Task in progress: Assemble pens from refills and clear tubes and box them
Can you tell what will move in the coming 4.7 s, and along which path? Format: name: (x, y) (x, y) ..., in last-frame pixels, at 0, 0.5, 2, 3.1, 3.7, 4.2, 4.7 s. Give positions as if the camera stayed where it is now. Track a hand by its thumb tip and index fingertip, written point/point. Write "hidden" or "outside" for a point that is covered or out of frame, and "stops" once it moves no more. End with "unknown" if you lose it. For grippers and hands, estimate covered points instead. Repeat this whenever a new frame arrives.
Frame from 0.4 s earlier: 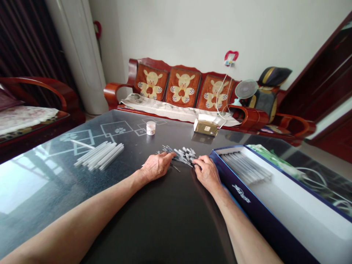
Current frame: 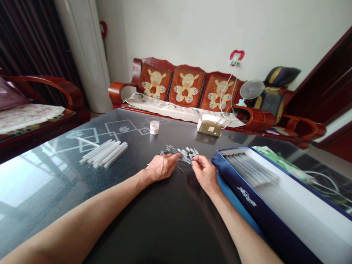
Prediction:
clear pen tube: (164, 163) (166, 164) (166, 163) (167, 160) (167, 160) (174, 155) (172, 153)
left hand: (177, 162)/(181, 156) (179, 164)/(180, 161) (179, 165)/(179, 164) (180, 165)/(181, 162) (181, 166)/(181, 162) (180, 158)/(181, 155) (175, 151)/(176, 146)
right hand: (194, 161)/(193, 158) (186, 162)/(185, 159) (182, 165)/(181, 161) (186, 160)/(183, 167) (184, 162)/(182, 165) (189, 158)/(186, 160) (176, 169)/(175, 171)

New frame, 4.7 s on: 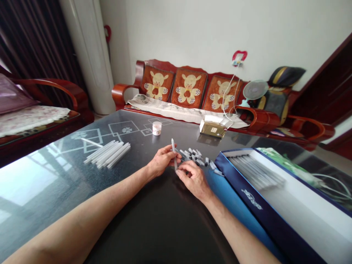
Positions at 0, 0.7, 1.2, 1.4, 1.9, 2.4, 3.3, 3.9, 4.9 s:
clear pen tube: (174, 154) (168, 153) (167, 151) (166, 151) (167, 151) (170, 153) (172, 155) (175, 154) hidden
left hand: (178, 152)/(178, 146) (175, 155)/(176, 150) (171, 154)/(173, 151) (170, 153)/(173, 151) (171, 154)/(173, 151) (174, 154)/(176, 150) (172, 156)/(170, 161) (173, 155)/(176, 142) (168, 153)/(173, 148)
right hand: (179, 170)/(178, 172) (203, 164)/(197, 157) (201, 157)/(197, 154) (196, 147)/(193, 147) (189, 144)/(190, 146) (183, 149)/(185, 148) (176, 152)/(177, 152) (182, 155)/(179, 155) unknown

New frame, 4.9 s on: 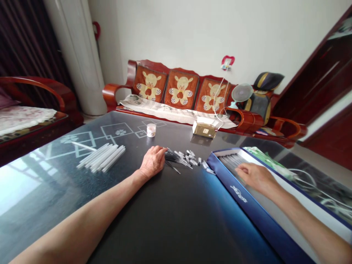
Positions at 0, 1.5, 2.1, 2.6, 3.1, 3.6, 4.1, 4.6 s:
clear pen tube: hidden hidden (146, 169) (163, 162) (155, 156) (154, 152) (166, 159) (170, 163)
thin black pen refill: (174, 169) (169, 163) (169, 164) (178, 162) (176, 160) (175, 161) (178, 162) (180, 161)

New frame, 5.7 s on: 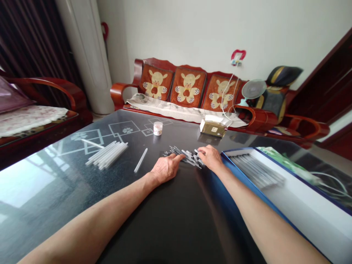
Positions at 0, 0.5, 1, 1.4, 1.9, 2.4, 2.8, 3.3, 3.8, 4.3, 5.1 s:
clear pen tube: (172, 162) (172, 162) (171, 163) (171, 164) (169, 163) (169, 160) (168, 160) (169, 160) (169, 160) (169, 160) (174, 152)
left hand: (178, 162)/(184, 156) (178, 163)/(184, 156) (180, 162)/(182, 160) (180, 164)/(182, 162) (181, 164)/(181, 164) (182, 163)/(182, 161) (182, 162)/(183, 160) (182, 163)/(183, 160) (182, 164)/(183, 160) (183, 164)/(183, 161) (180, 154)/(177, 162)
right hand: (200, 153)/(197, 151) (198, 149)/(196, 150) (189, 161)/(186, 158) (187, 162)/(185, 160) (186, 164)/(184, 161) (185, 163)/(185, 161) (187, 157)/(185, 161) (188, 158)/(185, 163) (187, 159)/(185, 163) (187, 159)/(185, 165) (189, 158)/(185, 161)

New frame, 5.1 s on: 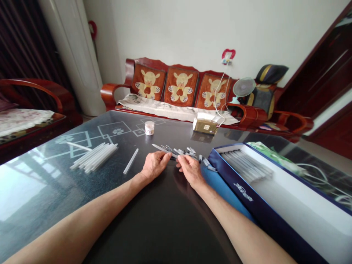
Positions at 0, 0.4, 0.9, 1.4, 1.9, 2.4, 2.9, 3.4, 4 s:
clear pen tube: (164, 150) (167, 152) (167, 151) (163, 157) (163, 158) (163, 158) (164, 158) (165, 159) (169, 161)
small translucent pen cap: hidden hidden hidden hidden (192, 158) (191, 155) (184, 153) (178, 156) (175, 160)
left hand: (170, 152)/(168, 160) (172, 154)/(173, 148) (169, 152)/(171, 151) (171, 159)/(173, 156) (170, 160)/(173, 157) (171, 160)/(173, 156) (171, 160)/(174, 157) (171, 160)/(173, 158) (172, 162)/(168, 167)
right hand: (179, 155)/(176, 160) (166, 170)/(166, 173) (179, 158)/(175, 160) (190, 159)/(184, 154) (190, 159)/(189, 154) (192, 157)/(188, 151) (183, 153)/(184, 149) (180, 155)/(182, 154) (176, 159)/(177, 158)

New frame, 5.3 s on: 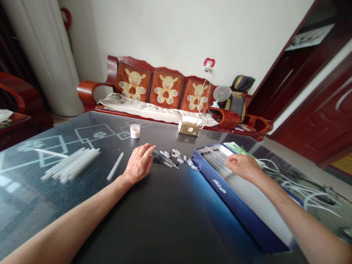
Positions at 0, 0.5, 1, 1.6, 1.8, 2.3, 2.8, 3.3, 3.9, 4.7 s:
clear pen tube: (225, 160) (215, 162) hidden hidden hidden hidden hidden hidden hidden hidden
clear pen tube: (115, 166) (115, 166) (130, 168) (148, 169) (140, 159) (140, 156) (144, 163) (147, 163) (140, 165) (142, 164)
left hand: (152, 157)/(156, 147) (146, 154)/(149, 153) unknown
right hand: (226, 163)/(226, 164) (214, 162)/(213, 165) (169, 164)/(166, 163) (168, 160)/(168, 162) (170, 158)/(169, 159) (168, 159)/(167, 161) (163, 162)/(162, 161) (164, 162)/(160, 160) (195, 167)/(191, 168) (163, 157)/(164, 157)

